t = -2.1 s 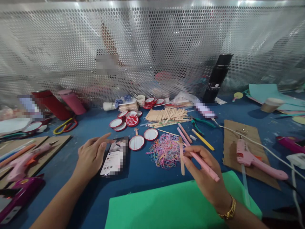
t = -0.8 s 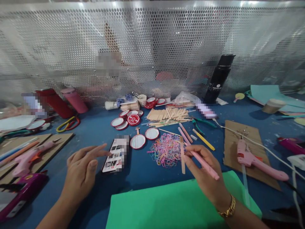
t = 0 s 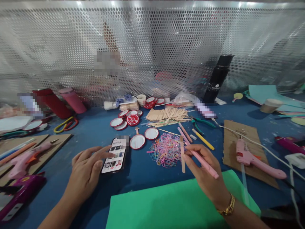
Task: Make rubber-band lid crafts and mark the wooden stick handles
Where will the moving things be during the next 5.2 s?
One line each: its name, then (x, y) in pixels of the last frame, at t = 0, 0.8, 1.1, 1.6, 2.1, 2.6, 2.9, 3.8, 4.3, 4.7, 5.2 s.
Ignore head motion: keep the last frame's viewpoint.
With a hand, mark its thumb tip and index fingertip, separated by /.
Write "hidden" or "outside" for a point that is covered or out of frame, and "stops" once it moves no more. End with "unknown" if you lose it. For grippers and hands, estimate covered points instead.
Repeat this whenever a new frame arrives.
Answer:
wooden craft stick: (183, 155) (178, 146) (170, 149) (167, 151) (167, 146) (165, 147) (164, 146) (160, 144) (160, 147) (160, 146) (158, 144)
pink marker: (203, 162) (198, 150) (187, 153) (186, 157) (194, 156) (191, 155) (194, 141) (195, 136) (194, 148) (179, 167) (191, 166)
clear cap of pink marker: (193, 137) (193, 137) (193, 137) (193, 137) (193, 137) (193, 137) hidden hidden (181, 137) (170, 155) (168, 152)
left hand: (101, 158)/(113, 155) (179, 162)/(179, 166) (176, 162)/(176, 173) (174, 162)/(175, 173) (177, 155)/(175, 162) (174, 154)/(173, 167) (170, 151)/(172, 159) (167, 151)/(166, 160) (168, 151)/(168, 156) (169, 152)/(170, 159) (166, 149)/(163, 159)
right hand: (186, 155)/(186, 151) (181, 146)/(182, 143) (173, 151)/(175, 147) (175, 155)/(173, 148) (185, 149)/(180, 147) (177, 148)/(173, 147) (188, 138)/(184, 135) (198, 137)/(193, 133) (186, 141)/(183, 137) (172, 161)/(169, 152) (182, 163)/(181, 162)

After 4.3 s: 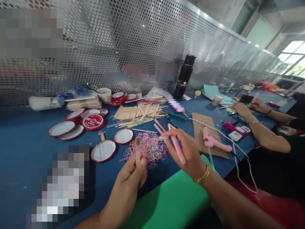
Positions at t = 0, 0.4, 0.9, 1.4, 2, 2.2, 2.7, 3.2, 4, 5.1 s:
wooden craft stick: (138, 154) (138, 153) (135, 151) (138, 155) (133, 146) (133, 145) (134, 148) (137, 152) (145, 162) (140, 154)
pink marker: (177, 146) (166, 174) (178, 166) (174, 167) (176, 129) (173, 128) (172, 133) stops
yellow marker: (179, 134) (179, 134) (179, 134) (179, 134) (179, 134) (179, 134) (176, 129) (175, 133) (173, 161) (183, 135)
clear cap of pink marker: (162, 137) (153, 162) (149, 158) (152, 165) (168, 122) (168, 124) (167, 126) (167, 126) (167, 126) hidden
clear cap of yellow marker: (171, 126) (171, 126) (171, 126) (171, 126) (170, 125) (170, 125) (170, 125) (172, 127) (154, 167) (166, 137)
left hand: (149, 157)/(148, 162) (151, 157)/(151, 165) (146, 155)/(143, 168) (149, 161)/(148, 172) (145, 153)/(145, 162) (146, 153)/(146, 161) (147, 157)/(144, 163) (146, 158)/(149, 166) (158, 165)/(156, 178) (149, 162)/(152, 165)
right hand: (167, 141)/(164, 136) (155, 167)/(152, 159) (166, 166)/(165, 165) (160, 169)/(161, 169) (174, 136)/(168, 129) (175, 133)/(173, 129) (183, 131)/(184, 134) (179, 136)/(180, 137) (176, 151)/(171, 157) (170, 140)/(170, 135)

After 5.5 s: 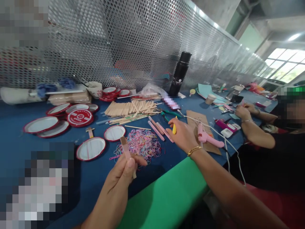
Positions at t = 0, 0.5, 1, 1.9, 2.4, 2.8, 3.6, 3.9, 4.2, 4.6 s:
wooden craft stick: (127, 154) (132, 157) (143, 159) (138, 154) (134, 151) (123, 141) (126, 143) stops
yellow marker: (174, 128) (173, 131) (165, 158) (171, 173) (161, 175) (159, 148) (148, 157) (148, 156) (150, 152) (147, 156)
left hand: (134, 158)/(143, 166) (144, 159)/(146, 166) (152, 165)/(152, 179) (154, 172)/(152, 181) (149, 167)/(149, 170) (140, 153)/(135, 160) (140, 155)/(137, 166) stops
right hand: (168, 130)/(168, 126) (161, 133)/(161, 129) (145, 163)/(152, 156) (156, 167)/(153, 166) (151, 170)/(149, 168) (143, 143)/(143, 143) (139, 151)/(140, 156) (138, 150)/(139, 155) (141, 147)/(142, 152) (138, 150)/(140, 155)

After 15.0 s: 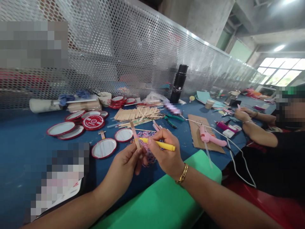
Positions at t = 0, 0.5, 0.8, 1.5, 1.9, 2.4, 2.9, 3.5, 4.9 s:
right hand: (149, 140)/(153, 145) (148, 141)/(151, 146) (148, 141)/(152, 146) (149, 141)/(153, 146) (150, 141)/(153, 146) (147, 142)/(151, 147) (149, 141)/(153, 146) (148, 142)/(152, 146) (149, 140)/(147, 140)

